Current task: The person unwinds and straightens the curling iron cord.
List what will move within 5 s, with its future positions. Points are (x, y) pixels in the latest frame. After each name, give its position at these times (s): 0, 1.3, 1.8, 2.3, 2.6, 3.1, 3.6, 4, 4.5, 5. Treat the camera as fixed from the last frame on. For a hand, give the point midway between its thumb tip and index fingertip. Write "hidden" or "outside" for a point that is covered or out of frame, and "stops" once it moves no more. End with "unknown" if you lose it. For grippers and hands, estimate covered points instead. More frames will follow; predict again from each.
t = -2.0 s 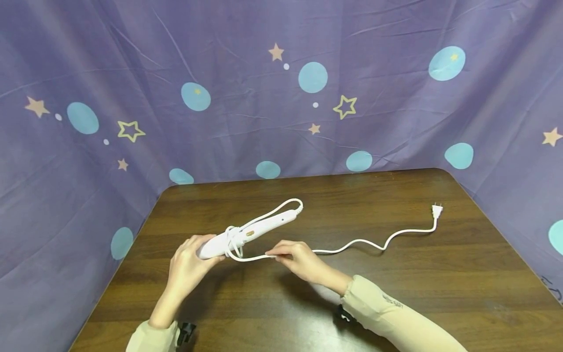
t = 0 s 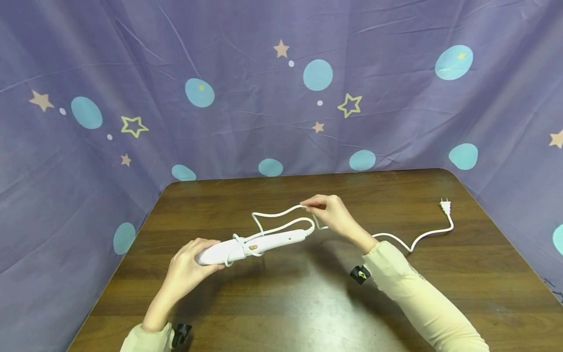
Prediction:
white curling iron with cord: (251, 247) (235, 223) (238, 224) (244, 229) (250, 237) (257, 248) (260, 254) (257, 257) (248, 248) (241, 234)
left hand: (214, 256) (200, 241) (204, 241) (210, 244) (214, 249) (219, 256) (221, 259) (220, 261) (212, 255) (206, 247)
right hand: (297, 207) (304, 232) (311, 232) (319, 217) (321, 205) (322, 194) (323, 183) (321, 187) (322, 194) (326, 203)

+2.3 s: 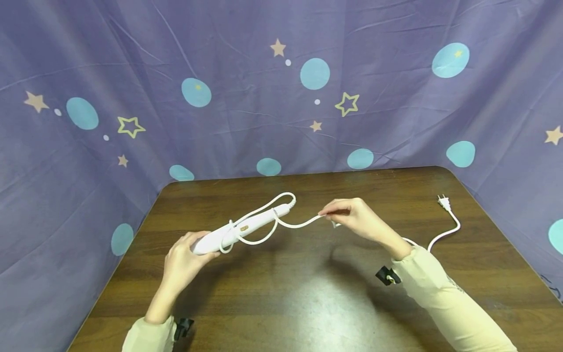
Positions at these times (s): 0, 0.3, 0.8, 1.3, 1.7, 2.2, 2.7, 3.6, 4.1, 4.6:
white curling iron with cord: (242, 229) (248, 236) (255, 248) (258, 254) (256, 257) (247, 248) (239, 234) (226, 217) (222, 214) (219, 215)
left hand: (208, 245) (212, 249) (218, 256) (220, 260) (219, 261) (210, 255) (204, 247) (191, 237) (189, 233) (186, 232)
right hand: (317, 216) (319, 204) (320, 193) (321, 182) (319, 186) (320, 193) (324, 202) (328, 220) (334, 231) (342, 242)

